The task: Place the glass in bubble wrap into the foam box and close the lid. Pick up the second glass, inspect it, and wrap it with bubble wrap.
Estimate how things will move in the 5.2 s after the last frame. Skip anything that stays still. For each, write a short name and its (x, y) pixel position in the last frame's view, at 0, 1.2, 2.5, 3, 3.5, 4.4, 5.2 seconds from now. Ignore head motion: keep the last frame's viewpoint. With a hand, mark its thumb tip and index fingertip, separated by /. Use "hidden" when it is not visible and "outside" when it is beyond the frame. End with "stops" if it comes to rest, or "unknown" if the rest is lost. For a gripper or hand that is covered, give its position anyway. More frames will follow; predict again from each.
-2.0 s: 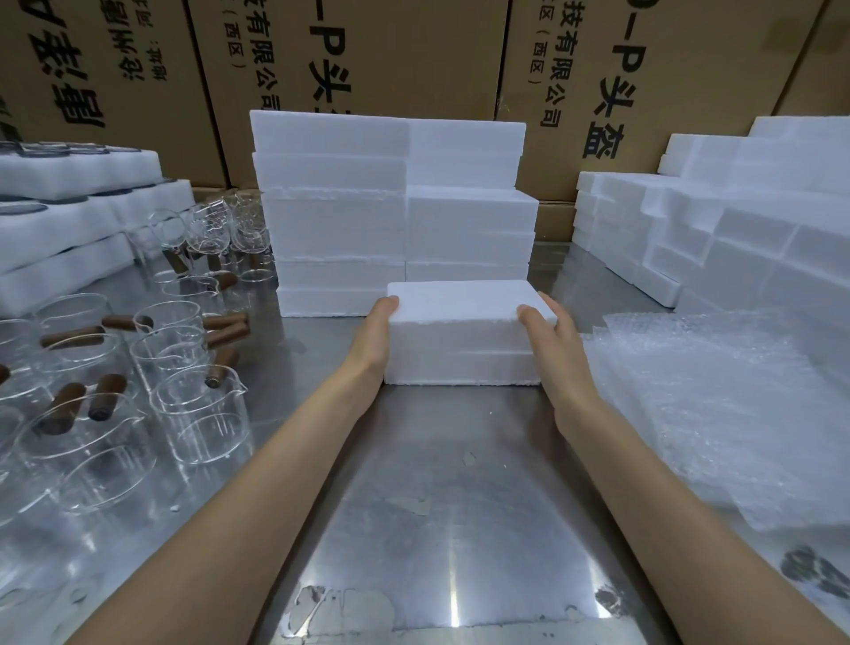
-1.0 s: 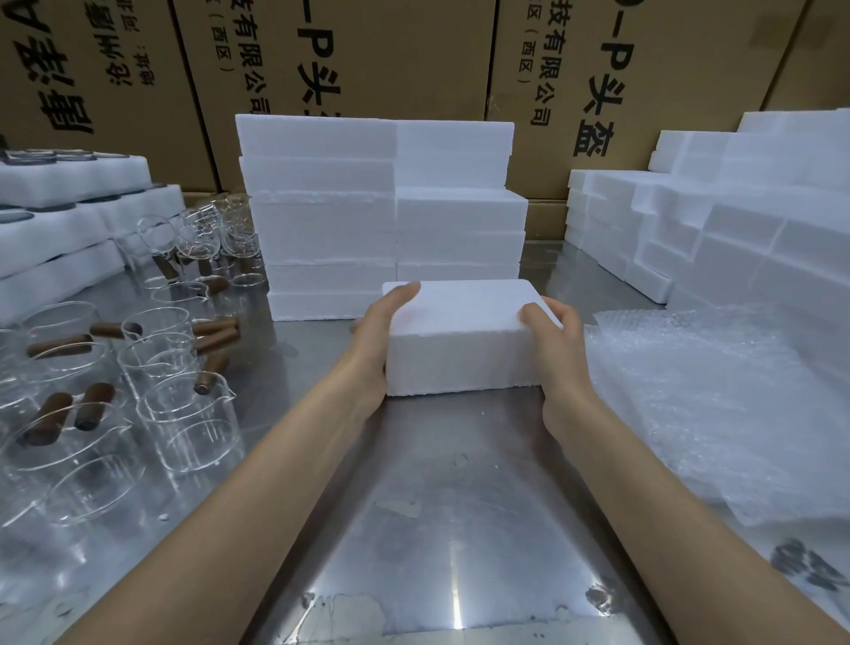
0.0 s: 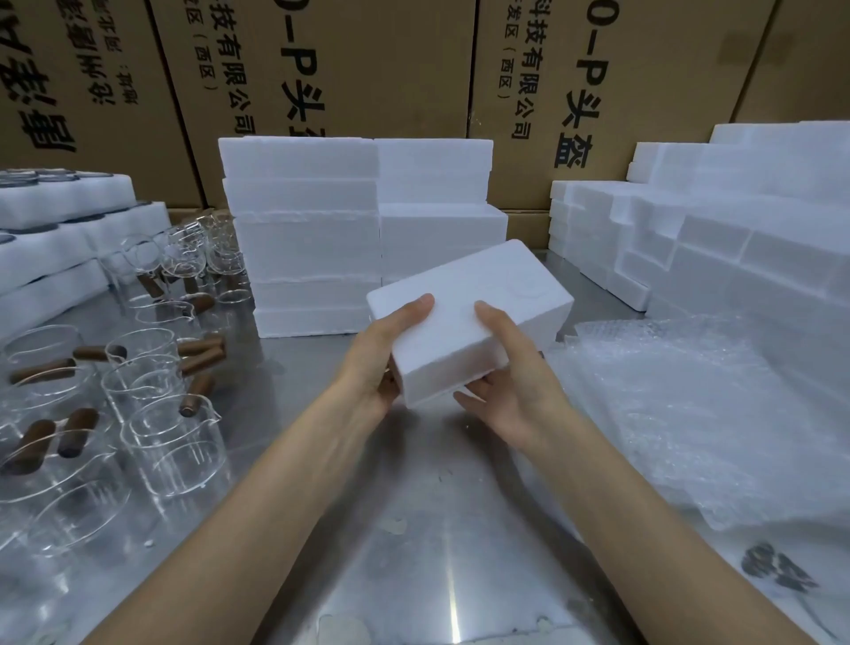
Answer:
white foam box: (467, 317) (562, 279) (567, 274) (574, 272) stops
left hand: (432, 303)/(434, 309) (456, 346)/(441, 326) (459, 345)/(449, 324) (461, 344)/(447, 323) (460, 345)/(446, 322) (355, 325)/(338, 301) (244, 360)/(226, 335)
right hand: (469, 311)/(474, 318) (570, 248)/(571, 267) (518, 276)/(537, 245) (529, 275)/(553, 246) (523, 277)/(553, 239) (501, 295)/(491, 300) (497, 316)/(506, 310)

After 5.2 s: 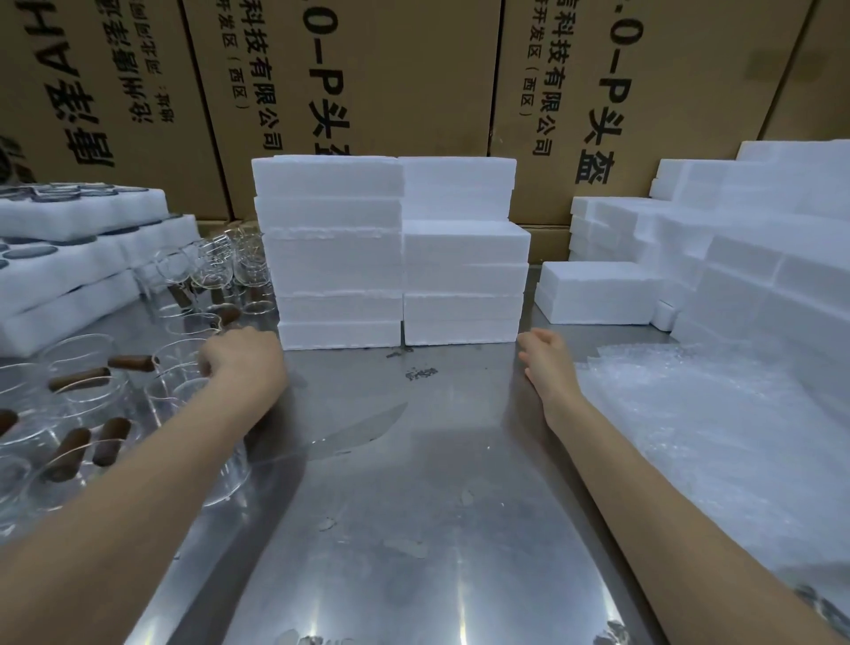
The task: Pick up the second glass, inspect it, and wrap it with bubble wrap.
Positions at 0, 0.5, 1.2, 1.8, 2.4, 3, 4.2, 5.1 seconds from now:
glass cup with wooden handle: (183, 398) (202, 390) (332, 379) (461, 381) (452, 370) (437, 390) (452, 381) (464, 366)
left hand: (268, 373)/(251, 348) (281, 374)/(275, 360) (386, 385)/(406, 377) (501, 459)/(512, 451) (493, 380)/(452, 318) (436, 331)/(438, 347) (497, 386)/(448, 347) (503, 374)/(460, 311)
right hand: (518, 335)/(527, 328) (515, 343)/(519, 331) (515, 354)/(511, 340) (472, 394)/(479, 411) (484, 375)/(493, 387) (466, 378)/(483, 391) (483, 385)/(498, 391) (499, 366)/(499, 392)

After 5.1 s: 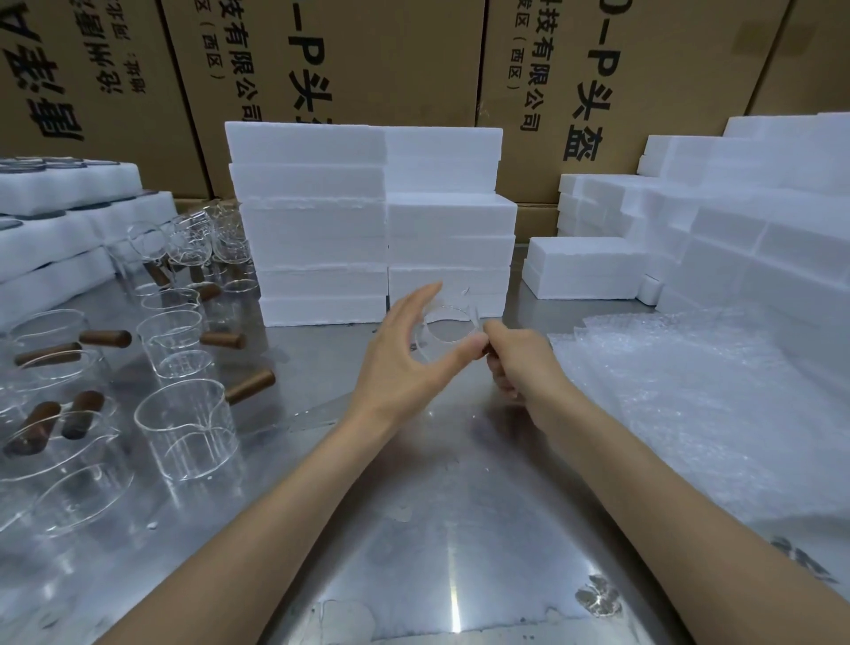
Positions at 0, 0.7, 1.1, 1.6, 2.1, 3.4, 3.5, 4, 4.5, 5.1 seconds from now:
glass cup with wooden handle: (448, 328) (440, 334) (471, 322) (446, 324) (431, 335) (453, 336) (452, 339) (418, 315) (444, 320) (439, 317)
left hand: (488, 339)/(445, 278) (440, 289)/(441, 284) (468, 328)/(467, 281) (490, 344)/(438, 288) (441, 298)/(423, 303) (469, 337)/(459, 308) (460, 336)/(461, 309) (430, 306)/(419, 298) (451, 352)/(422, 281) (459, 341)/(425, 276)
right hand: (485, 336)/(485, 360) (464, 340)/(469, 370) (467, 338)/(494, 356) (466, 345)/(487, 362) (470, 336)/(453, 366) (462, 383)/(482, 383) (458, 390)/(481, 383) (473, 308)/(461, 326) (499, 297)/(481, 306) (441, 330)/(472, 301)

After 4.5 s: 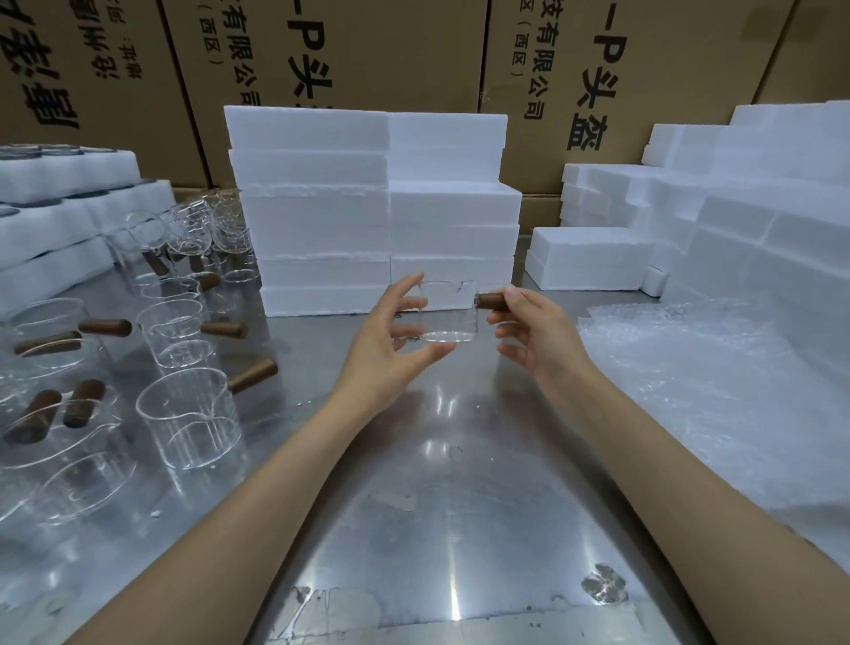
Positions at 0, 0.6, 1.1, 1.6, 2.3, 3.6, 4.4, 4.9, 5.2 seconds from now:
glass cup with wooden handle: (448, 310) (443, 306) (453, 300) (467, 296) (438, 308) (453, 345) stops
bubble wrap sheet: (715, 392) (715, 392) (715, 392) (715, 392) (715, 392) (715, 392) (719, 393) (665, 317) (520, 317)
left hand: (456, 342)/(426, 270) (464, 331)/(430, 265) (444, 330)/(419, 276) (465, 327)/(397, 245) (443, 335)/(428, 258) (455, 353)/(440, 333) (454, 354)/(436, 323) (446, 309)/(428, 296) (420, 276)/(445, 280)
right hand: (504, 286)/(486, 296) (445, 319)/(476, 291) (454, 305)/(458, 301) (469, 300)/(451, 316) (435, 313)/(445, 313) (496, 322)/(479, 328) (609, 348)/(607, 332) (552, 282)/(514, 263) (441, 324)/(416, 325)

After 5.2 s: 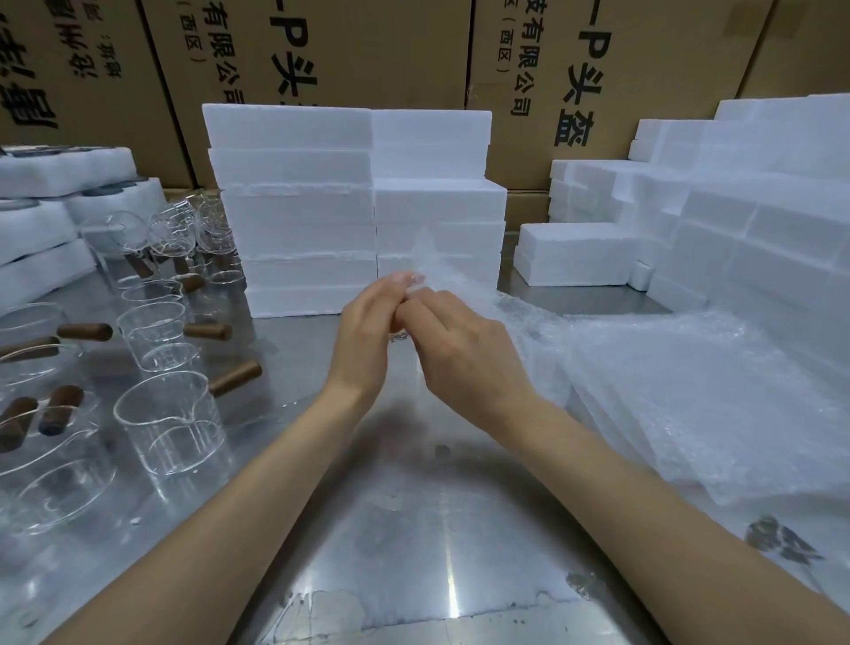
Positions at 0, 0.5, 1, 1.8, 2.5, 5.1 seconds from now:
glass cup with wooden handle: (440, 342) (444, 342) (448, 342) (503, 315) (490, 316) hidden
bubble wrap sheet: (498, 313) (401, 314) (381, 331) (363, 350) (364, 358) (488, 343)
left hand: (403, 274)/(428, 277) (306, 293)/(315, 272) (488, 353)/(452, 297) (422, 356)/(428, 371) (428, 351)/(425, 366) (410, 297)/(417, 288)
right hand: (426, 321)/(400, 323) (521, 294)/(502, 279) (468, 334)/(468, 343) (544, 278)/(547, 297) (524, 282)/(526, 300) unknown

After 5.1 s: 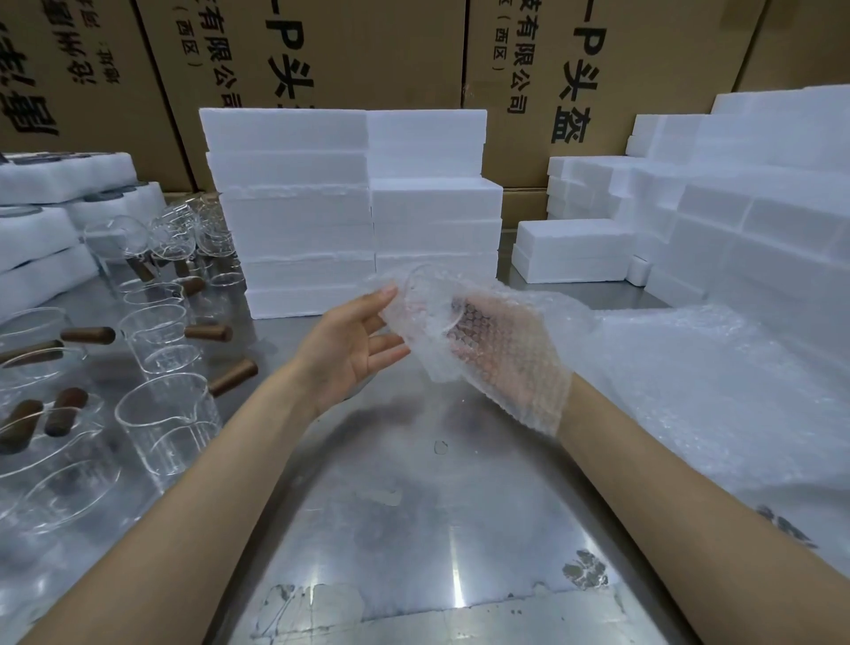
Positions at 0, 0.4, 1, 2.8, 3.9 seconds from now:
glass cup with wooden handle: hidden (428, 311) (404, 334) (435, 351) (425, 355)
bubble wrap sheet: (481, 339) (481, 340) (447, 340) (455, 328) (421, 341)
left hand: (407, 296)/(414, 287) (420, 357)/(413, 296) (422, 347)/(399, 318) (459, 385)/(444, 318) (463, 357)/(456, 333)

